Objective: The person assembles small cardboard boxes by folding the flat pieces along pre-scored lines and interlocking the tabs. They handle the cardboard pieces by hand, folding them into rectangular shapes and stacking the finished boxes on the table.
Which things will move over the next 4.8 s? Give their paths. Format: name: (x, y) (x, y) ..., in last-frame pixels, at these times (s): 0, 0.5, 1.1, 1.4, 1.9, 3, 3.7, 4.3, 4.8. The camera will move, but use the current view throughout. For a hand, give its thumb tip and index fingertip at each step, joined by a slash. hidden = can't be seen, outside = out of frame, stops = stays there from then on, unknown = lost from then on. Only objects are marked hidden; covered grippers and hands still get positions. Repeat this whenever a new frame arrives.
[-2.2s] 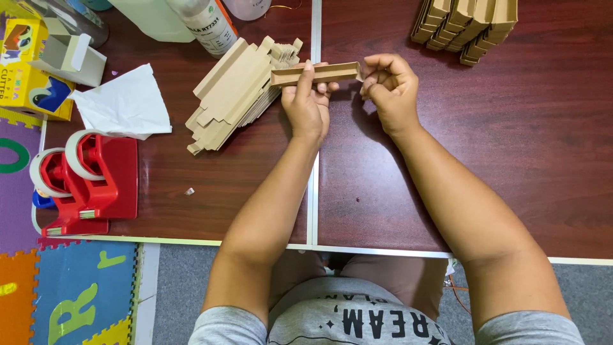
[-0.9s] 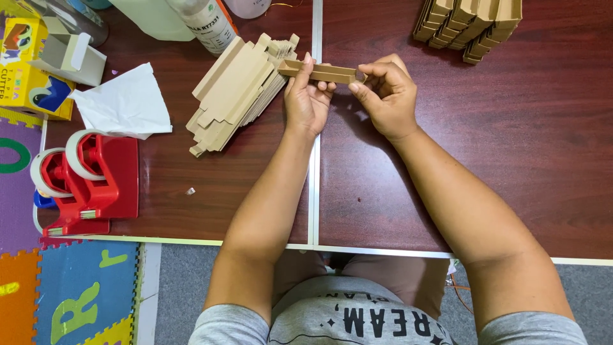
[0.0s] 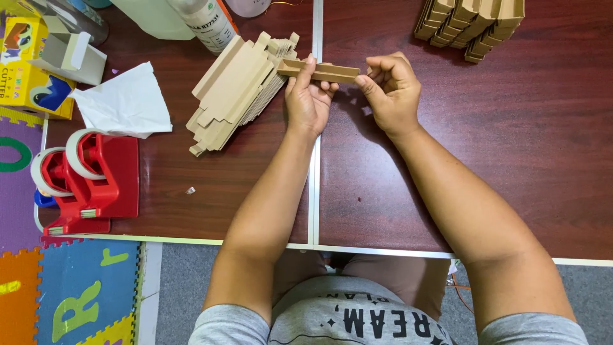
narrow brown cardboard box: (319, 71) (319, 73) (317, 75) (314, 75) (312, 75) (311, 73) (314, 73) (310, 72) (305, 71)
left hand: (313, 58)/(309, 63) (318, 61)/(314, 62) (316, 63)/(312, 64) (312, 63)/(308, 66) (308, 63)/(303, 63) (306, 60)/(299, 63) (312, 60)/(307, 60) (302, 60)/(298, 62) (296, 60)/(299, 61)
right hand: (359, 75)/(369, 61) (360, 78)/(357, 79) (356, 85)/(355, 74) (353, 85)/(357, 72) (350, 86)/(359, 76) (357, 76)/(365, 72) (350, 82)/(358, 77) (355, 82)/(354, 75) (346, 94)/(346, 80)

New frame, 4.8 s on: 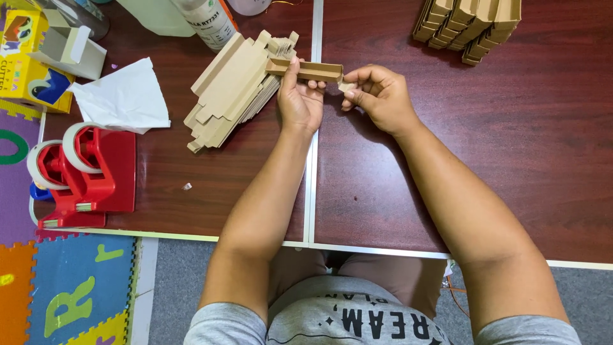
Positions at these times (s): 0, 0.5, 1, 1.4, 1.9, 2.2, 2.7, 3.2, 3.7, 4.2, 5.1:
left hand: (296, 59)/(300, 60) (298, 59)/(303, 63) (306, 62)/(307, 66) (307, 62)/(304, 65) (307, 62)/(306, 65) (306, 61)/(308, 64) (307, 61)/(309, 65) (305, 62)/(303, 63) (308, 61)/(308, 67) (315, 61)/(322, 68) (323, 76)/(318, 66)
right hand: (346, 93)/(346, 80) (343, 95)/(349, 89) (350, 83)/(356, 70) (349, 83)/(360, 66) (353, 78)/(363, 62) (355, 75)/(368, 59) (358, 72)/(375, 62) (352, 84)/(367, 52) (343, 89)/(349, 73) (348, 82)/(354, 76) (351, 82)/(354, 74)

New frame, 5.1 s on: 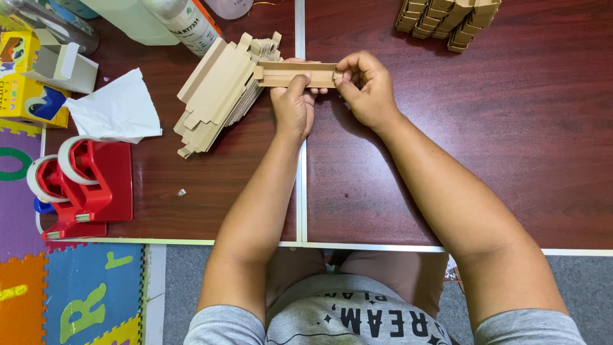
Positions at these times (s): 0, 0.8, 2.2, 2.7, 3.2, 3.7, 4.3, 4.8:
narrow brown cardboard box: (297, 75) (301, 75) (311, 70) (313, 67) (304, 72) (301, 70) (300, 71) (312, 78)
left hand: (309, 74)/(303, 65) (313, 80)/(311, 66) (330, 82)/(311, 55) (324, 74)/(322, 50) (300, 64)/(304, 67) (303, 66)/(302, 62) (310, 66)/(315, 66) (324, 75)/(324, 68)
right hand: (336, 78)/(339, 70) (334, 83)/(332, 74) (337, 81)/(329, 71) (336, 78)/(330, 67) (357, 53)/(341, 56) (354, 73)/(348, 56) (342, 71)/(345, 61) (346, 78)/(345, 69)

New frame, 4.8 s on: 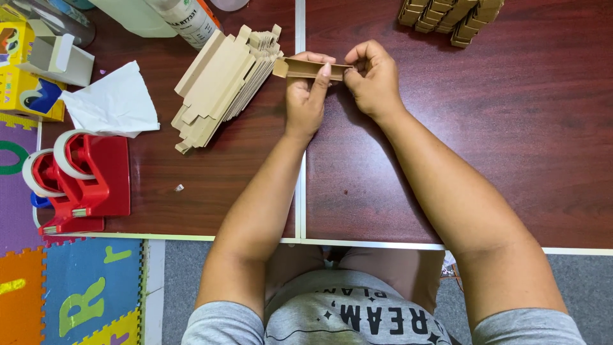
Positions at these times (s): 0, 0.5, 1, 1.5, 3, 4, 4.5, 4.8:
narrow brown cardboard box: (314, 70) (306, 65) (310, 68) (302, 63) (310, 57) (320, 53) (337, 51) (349, 53)
left hand: (326, 67)/(326, 60) (313, 59)/(319, 61) (326, 65)/(337, 66) (307, 57)/(304, 53) (279, 51)/(272, 35) (279, 49)/(273, 45) (301, 55)/(299, 50) (318, 64)/(313, 69)
right hand: (348, 71)/(348, 61) (370, 60)/(363, 44) (352, 74)/(349, 56) (333, 71)/(337, 54) (333, 73)/(334, 55) (345, 65)/(344, 51) (375, 42)/(371, 34) (389, 31)/(384, 28)

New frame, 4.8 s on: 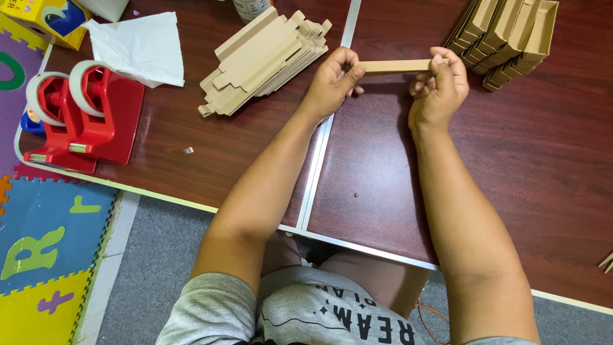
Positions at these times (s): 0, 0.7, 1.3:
narrow brown cardboard box: (396, 66) (384, 63) (366, 60)
left hand: (364, 68)/(358, 71) (353, 57)/(351, 50) (338, 56)/(329, 25)
right hand: (438, 57)/(433, 53) (409, 66)/(418, 50) (391, 75)/(404, 58)

